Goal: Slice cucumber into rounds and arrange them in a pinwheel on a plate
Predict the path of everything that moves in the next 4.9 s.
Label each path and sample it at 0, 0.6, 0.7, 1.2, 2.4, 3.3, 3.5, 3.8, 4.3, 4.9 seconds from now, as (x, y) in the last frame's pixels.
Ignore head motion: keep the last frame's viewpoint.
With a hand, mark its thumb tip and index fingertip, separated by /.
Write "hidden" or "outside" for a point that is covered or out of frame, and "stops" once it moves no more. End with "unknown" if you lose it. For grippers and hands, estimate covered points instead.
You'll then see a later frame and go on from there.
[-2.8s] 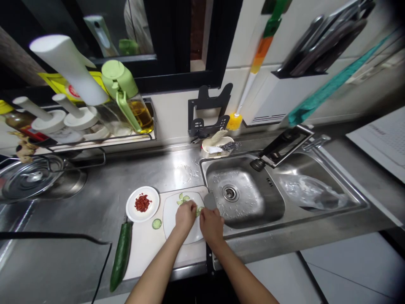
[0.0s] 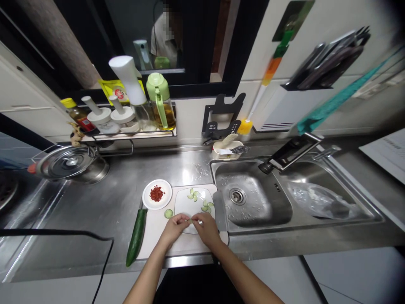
thin cucumber slice: (190, 220) (193, 218) (194, 220) (194, 224) stops
thin cucumber slice: (168, 214) (168, 214) (168, 214) (168, 214) (168, 214) (169, 213) (169, 212) (169, 213) (170, 213) (192, 218)
left hand: (192, 220)/(189, 221) (193, 217)/(191, 214) (194, 218)/(192, 215) (190, 220)/(192, 222) (190, 219)/(192, 222) (176, 215)/(178, 215) (167, 216)/(168, 215) (168, 215)/(166, 214) (168, 214)/(168, 216) (192, 216)/(191, 218)
right hand: (195, 220)/(192, 222) (199, 223)/(196, 223) (200, 224)/(198, 222) (201, 226)/(198, 226) (199, 232)/(195, 230) (200, 232)/(196, 229) (200, 231)/(196, 230) (200, 231)/(197, 231) (201, 231)/(197, 231) (195, 217)/(193, 218)

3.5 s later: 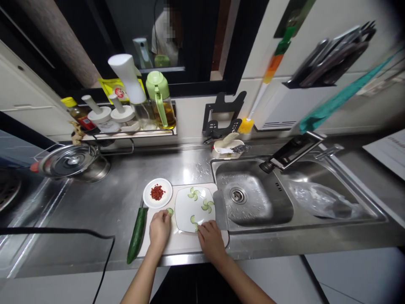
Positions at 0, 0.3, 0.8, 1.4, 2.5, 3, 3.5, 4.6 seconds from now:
thin cucumber slice: (170, 211) (169, 211) (170, 212) (193, 217) (194, 222) stops
left hand: (167, 214)/(168, 213) (168, 214)/(167, 213) (169, 213)/(168, 214) (192, 215)/(191, 216) (190, 224)/(190, 224) stops
right hand: (200, 230)/(197, 228) (200, 230)/(197, 230) (201, 230)/(198, 230) (196, 216)/(194, 216) (199, 216)/(198, 219) (198, 216)/(197, 220) (197, 217)/(197, 220) (197, 219)/(196, 220)

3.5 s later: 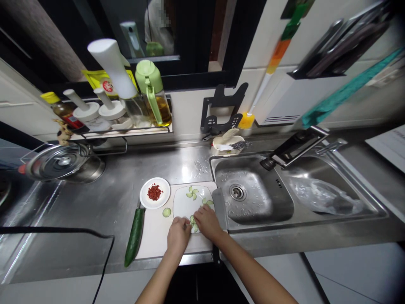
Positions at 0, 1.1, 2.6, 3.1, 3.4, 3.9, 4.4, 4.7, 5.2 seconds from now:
thin cucumber slice: (166, 212) (166, 212) (182, 218) (183, 217) (183, 209) (180, 207) stops
left hand: (188, 225)/(189, 224) (188, 226)/(191, 226) (182, 219)/(179, 219) (182, 213)/(181, 212) (178, 209)/(177, 208) (173, 207)/(176, 207) stops
right hand: (195, 217)/(196, 220) (196, 219)/(195, 220) (186, 216)/(182, 214) (188, 216)/(184, 218) (189, 208)/(187, 207) (186, 202)/(185, 205) (184, 202)/(184, 205) (186, 206)/(185, 207) (189, 210)/(184, 208)

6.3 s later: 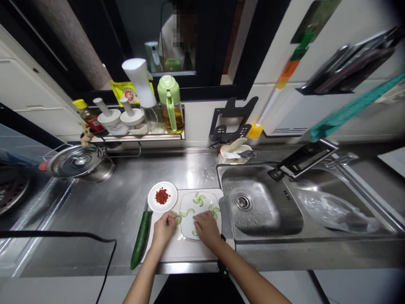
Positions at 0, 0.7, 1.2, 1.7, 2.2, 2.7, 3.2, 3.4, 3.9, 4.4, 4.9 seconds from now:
thin cucumber slice: (178, 220) (188, 218) (189, 220) (188, 214) stops
left hand: (177, 218)/(175, 219) (184, 209)/(185, 218) (189, 216)/(187, 215) (184, 209)/(186, 209) (184, 208)/(187, 208) (185, 207)/(187, 207) (184, 207)/(186, 208) (184, 207)/(186, 208) (173, 206)/(174, 207) (155, 201)/(155, 202) (154, 201)/(155, 201)
right hand: (197, 222)/(193, 219) (195, 219)/(192, 220) (196, 221)/(192, 220) (193, 217)/(191, 217) (194, 215)/(191, 216) (192, 215)/(191, 216) (192, 214)/(190, 215) (192, 214)/(190, 215) (196, 217)/(194, 217) (200, 223)/(198, 224) (202, 224)/(199, 226)

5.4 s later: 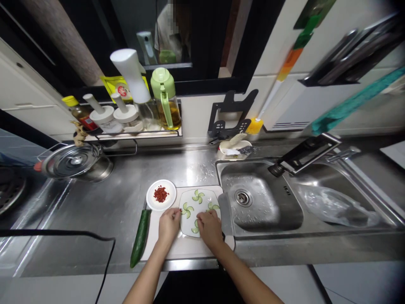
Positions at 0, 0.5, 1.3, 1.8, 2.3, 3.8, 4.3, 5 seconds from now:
right hand: (199, 219)/(197, 219) (194, 215)/(190, 212) (191, 214)/(187, 211) (192, 214)/(187, 210) (191, 215)/(187, 211) (194, 215)/(190, 211) (196, 216)/(191, 212) (198, 216)/(193, 213)

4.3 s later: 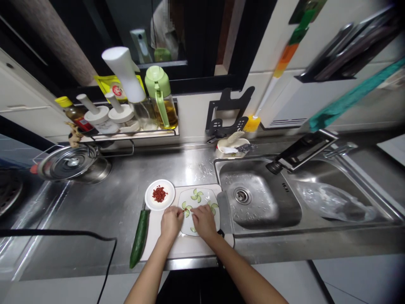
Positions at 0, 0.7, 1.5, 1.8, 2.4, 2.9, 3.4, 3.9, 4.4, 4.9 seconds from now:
small red chili piece: hidden hidden hidden hidden hidden hidden hidden (154, 196) (152, 199) (199, 207)
left hand: (180, 212)/(183, 216) (180, 213)/(182, 216) (194, 195)/(195, 198) (195, 195)/(195, 198) (195, 195)/(196, 197) (193, 195)/(195, 196) (156, 204)/(157, 203) (153, 195)/(153, 195) (150, 198)/(150, 200) (196, 207)/(197, 209)
right hand: (195, 215)/(190, 211) (196, 215)/(192, 212) (203, 202)/(199, 197) (202, 201)/(199, 196) (202, 201)/(198, 196) (203, 202)/(199, 196) (206, 211)/(202, 207) (204, 216)/(201, 213) (208, 217)/(204, 214) (222, 218)/(217, 214)

